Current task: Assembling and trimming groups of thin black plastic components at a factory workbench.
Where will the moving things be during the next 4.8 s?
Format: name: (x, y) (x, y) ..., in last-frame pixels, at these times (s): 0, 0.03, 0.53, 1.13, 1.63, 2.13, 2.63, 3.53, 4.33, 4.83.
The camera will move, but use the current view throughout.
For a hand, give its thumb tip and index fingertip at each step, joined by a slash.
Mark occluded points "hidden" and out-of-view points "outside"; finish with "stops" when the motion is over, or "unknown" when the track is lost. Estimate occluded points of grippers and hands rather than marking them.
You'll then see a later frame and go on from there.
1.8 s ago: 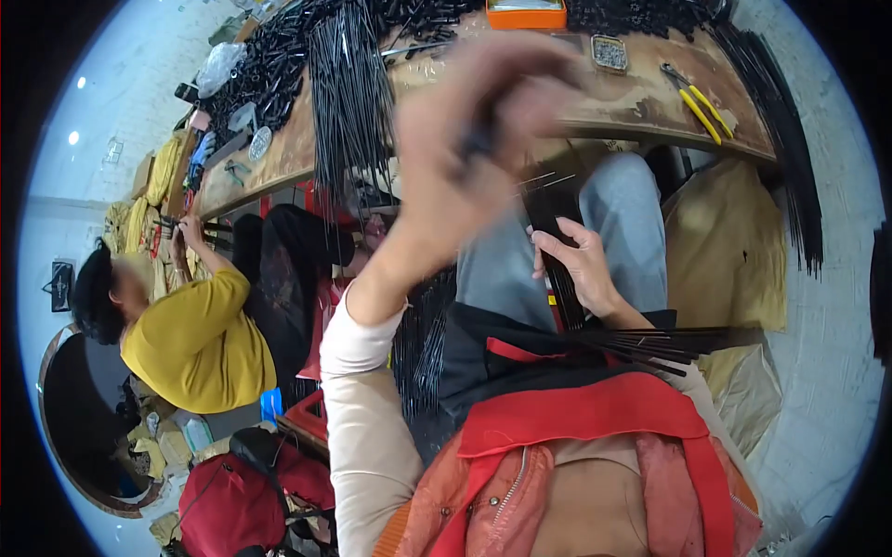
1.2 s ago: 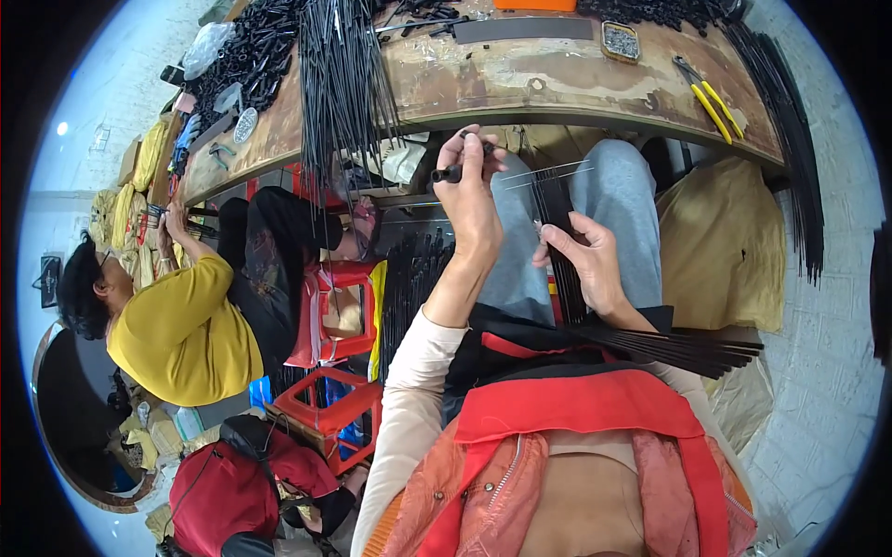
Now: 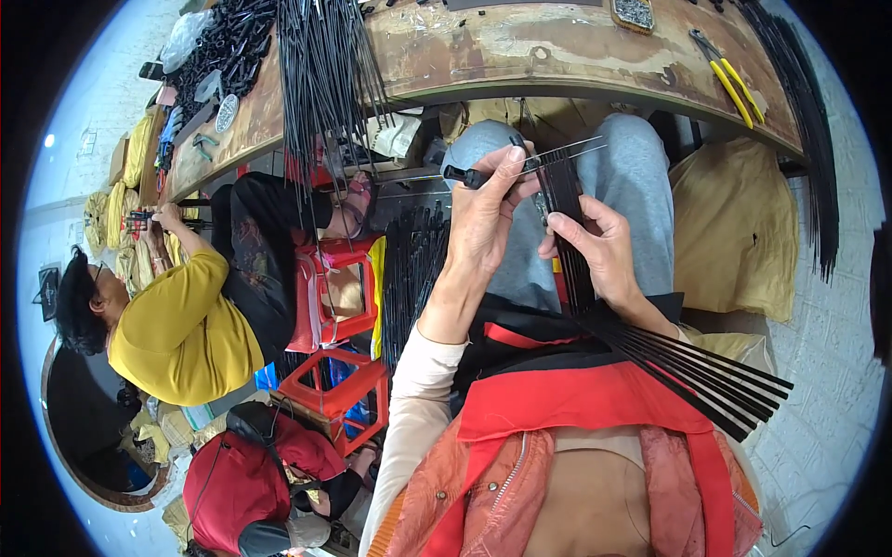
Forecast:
black plastic tubular runner: (468, 177) (468, 177) (469, 192) (475, 187) (486, 188) (491, 200) (515, 125) stops
left hand: (513, 155)/(521, 152) (514, 156)/(521, 151) (523, 179)/(523, 156) (524, 180)/(529, 155) (521, 180)/(533, 161) (525, 184)/(551, 175) (542, 129)/(567, 130) (520, 132)/(523, 111) (527, 174)/(476, 115) (522, 170)/(483, 109)
right hand: (555, 217)/(552, 219) (555, 217)/(551, 219) (549, 221)/(545, 215) (561, 205)/(549, 201) (560, 209)/(548, 206) (557, 214)/(537, 198) (557, 211)/(534, 185) (558, 202)/(534, 178) (553, 202)/(529, 178) unknown

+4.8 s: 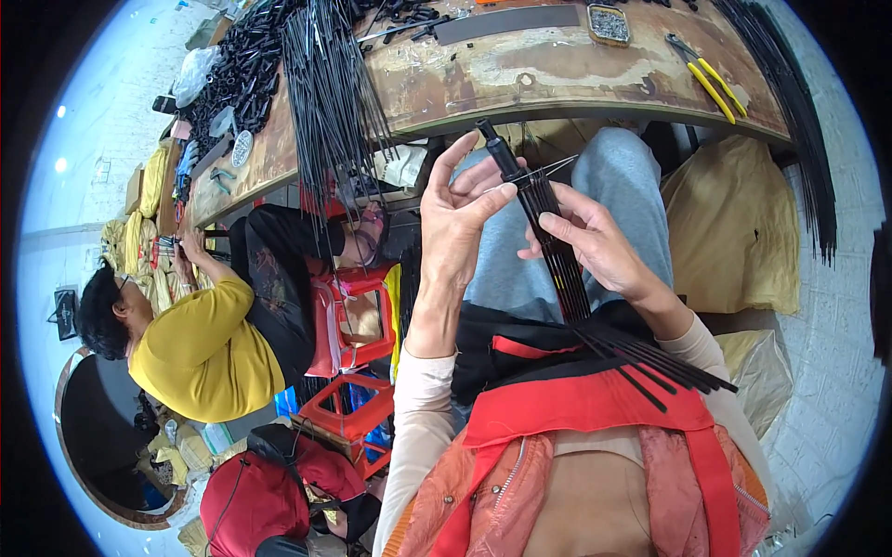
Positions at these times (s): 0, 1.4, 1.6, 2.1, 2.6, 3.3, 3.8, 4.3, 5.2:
bundle of thin black umbrella ribs: (564, 273) (526, 226) (517, 218) (511, 217) (512, 225) (476, 206) (460, 242) (474, 249) (442, 257)
black plastic tubular runner: (502, 153) (486, 143) (478, 139) (464, 141) (458, 152) (463, 127) (439, 179) (447, 185) (408, 203)
left hand: (512, 191)/(475, 138) (498, 196)/(488, 154) (492, 189)/(487, 148) (482, 180)/(483, 150) (465, 185)/(474, 157) (508, 185)/(487, 165) (482, 220)/(471, 205) (505, 222)/(487, 212) (471, 232)/(460, 215)

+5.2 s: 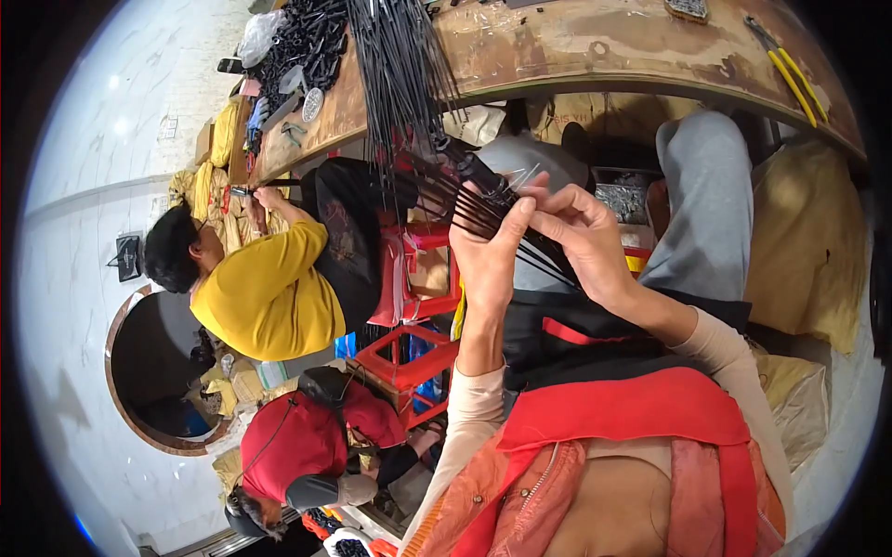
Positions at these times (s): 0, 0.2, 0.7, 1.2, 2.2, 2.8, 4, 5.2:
bundle of thin black umbrella ribs: (502, 223) (497, 212) (496, 218) (555, 185) (596, 176) (605, 221) (604, 195) (608, 202)
black plastic tubular runner: (471, 166) (469, 159) (473, 171) (554, 148) (600, 129) (630, 184) (620, 144) (627, 155)
yellow-handled cutting pliers: (783, 63) (783, 63) (783, 63) (783, 63) (707, 222) (701, 277) (709, 221) (711, 241)
left hand: (532, 200)/(523, 182) (522, 196)/(517, 177) (525, 198)/(530, 188) (596, 177)/(605, 175) (639, 187)/(647, 168) (651, 239)/(668, 206) (648, 205)/(665, 178) (647, 225)/(647, 216)
right hand: (541, 218)/(545, 213) (536, 211)/(538, 207) (536, 211)/(507, 211) (595, 209)/(572, 213) (707, 242)/(689, 208) (688, 312)/(684, 271) (715, 274)/(714, 230) (698, 258)/(717, 283)

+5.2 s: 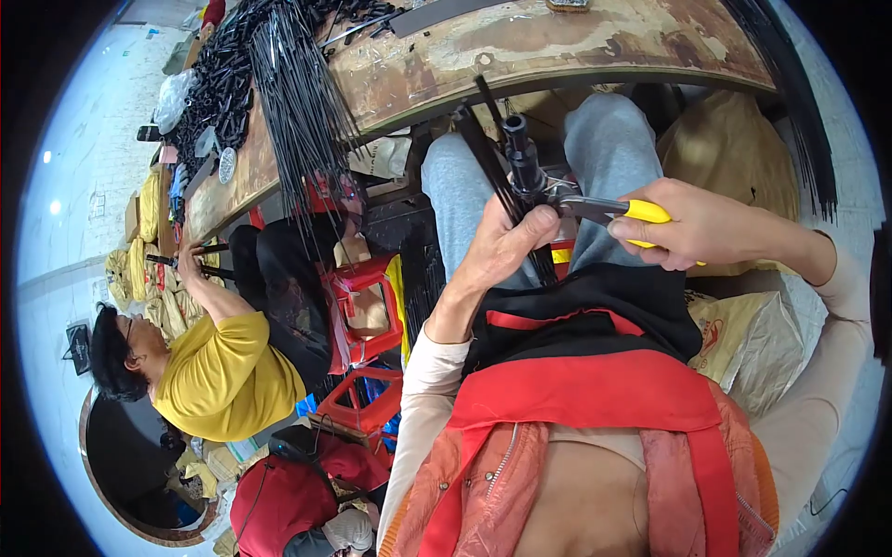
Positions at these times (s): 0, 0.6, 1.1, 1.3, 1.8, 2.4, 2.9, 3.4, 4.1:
bundle of thin black umbrella ribs: (511, 202) (513, 195) (498, 189) (501, 190) (499, 188) (506, 196) (498, 189) (498, 180) (497, 200)
black plastic tubular runner: (521, 153) (508, 142) (495, 139) (499, 138) (499, 140) (514, 151) (510, 140) (503, 130) (505, 151)
yellow-handled cutting pliers: (623, 212) (605, 188) (596, 158) (597, 158) (596, 156) (606, 209) (593, 216) (594, 189) (591, 215)
left hand: (552, 213)/(554, 206) (550, 191)/(551, 187) (539, 186)/(531, 193) (544, 185)/(533, 194) (542, 184)/(534, 191) (546, 199)/(544, 194) (538, 181)/(545, 158) (536, 176)/(550, 154) (538, 200)/(543, 183)
right hand: (613, 231)/(640, 250) (612, 218)/(635, 211) (632, 172)/(575, 130) (632, 165)/(574, 125) (632, 156)/(573, 116) (621, 224)/(607, 164) (610, 248)/(607, 207) (613, 223)/(610, 175) (606, 231)/(625, 229)

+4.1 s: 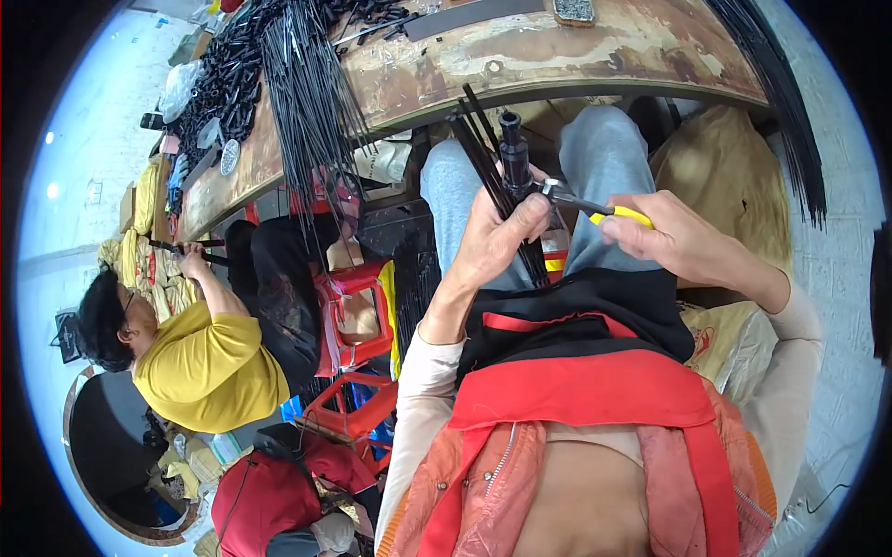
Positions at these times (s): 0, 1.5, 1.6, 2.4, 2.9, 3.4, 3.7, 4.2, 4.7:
bundle of thin black umbrella ribs: (505, 198) (504, 153) (503, 147) (485, 184) (494, 204) (523, 188) (526, 185) stops
black plastic tubular runner: (514, 152) (505, 115) (506, 109) (486, 141) (500, 162) (535, 154) stops
yellow-handled cutting pliers: (595, 210) (569, 12) (565, 10) (569, 51) (600, 130) (636, 143) (636, 148) (626, 174) (623, 208)
left hand: (544, 199)/(548, 184) (515, 133)/(535, 130) (518, 130)/(537, 126) (472, 169)/(520, 140) (479, 195)/(530, 156) (519, 186)/(561, 153) (522, 182)/(562, 152) (524, 179)/(557, 147) (512, 170)/(558, 170)
right hand: (607, 229)/(623, 231) (605, 18)/(594, 11) (600, 16)/(590, 11) (551, 81)/(544, 90) (561, 175)/(559, 170) (574, 179)/(578, 160) (577, 177)/(577, 160) (568, 186)/(573, 162) (622, 224)/(629, 232)

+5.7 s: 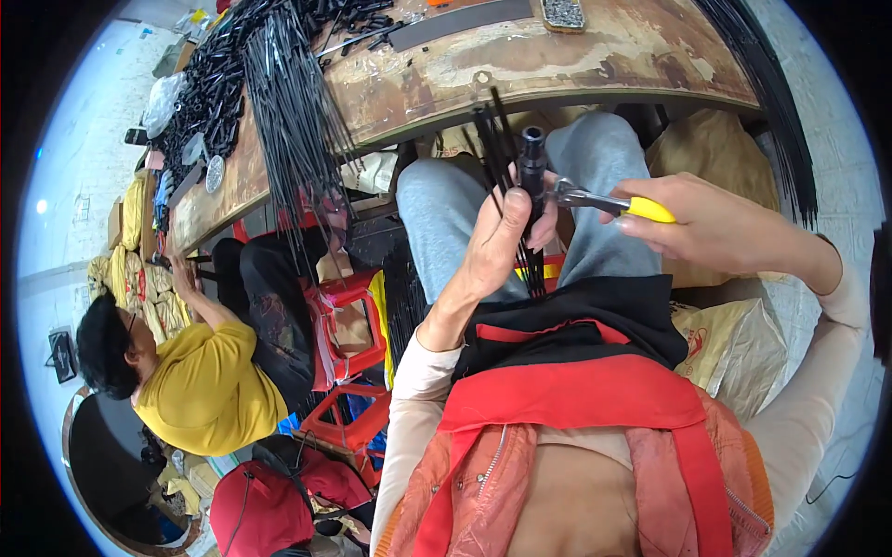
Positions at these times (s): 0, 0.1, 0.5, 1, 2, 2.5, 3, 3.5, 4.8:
bundle of thin black umbrella ribs: (513, 192) (506, 189) (401, 187) (379, 192) (580, 189) (562, 233) (552, 234) (559, 219) (555, 171)
black plastic tubular runner: (532, 163) (520, 160) (338, 150) (201, 224) hidden hidden hidden hidden hidden
yellow-handled cutting pliers: (622, 206) (605, 193) (587, 59) (605, 56) stops
left hand: (514, 190)/(559, 185) (503, 181)/(550, 179) (334, 149)/(368, 129) (213, 239)/(248, 189) (567, 172)/(575, 148) (561, 201)/(551, 194) (548, 206)/(533, 197) (551, 203)/(540, 185) (566, 142)/(565, 110)
right hand: (627, 230)/(628, 221) (613, 216)/(612, 207) (583, 103)/(590, 72) (649, 264)/(628, 236) (582, 196)/(574, 153) (566, 205)/(575, 179) (569, 218)/(589, 185) (572, 192)/(591, 165) (570, 71)/(567, 61)

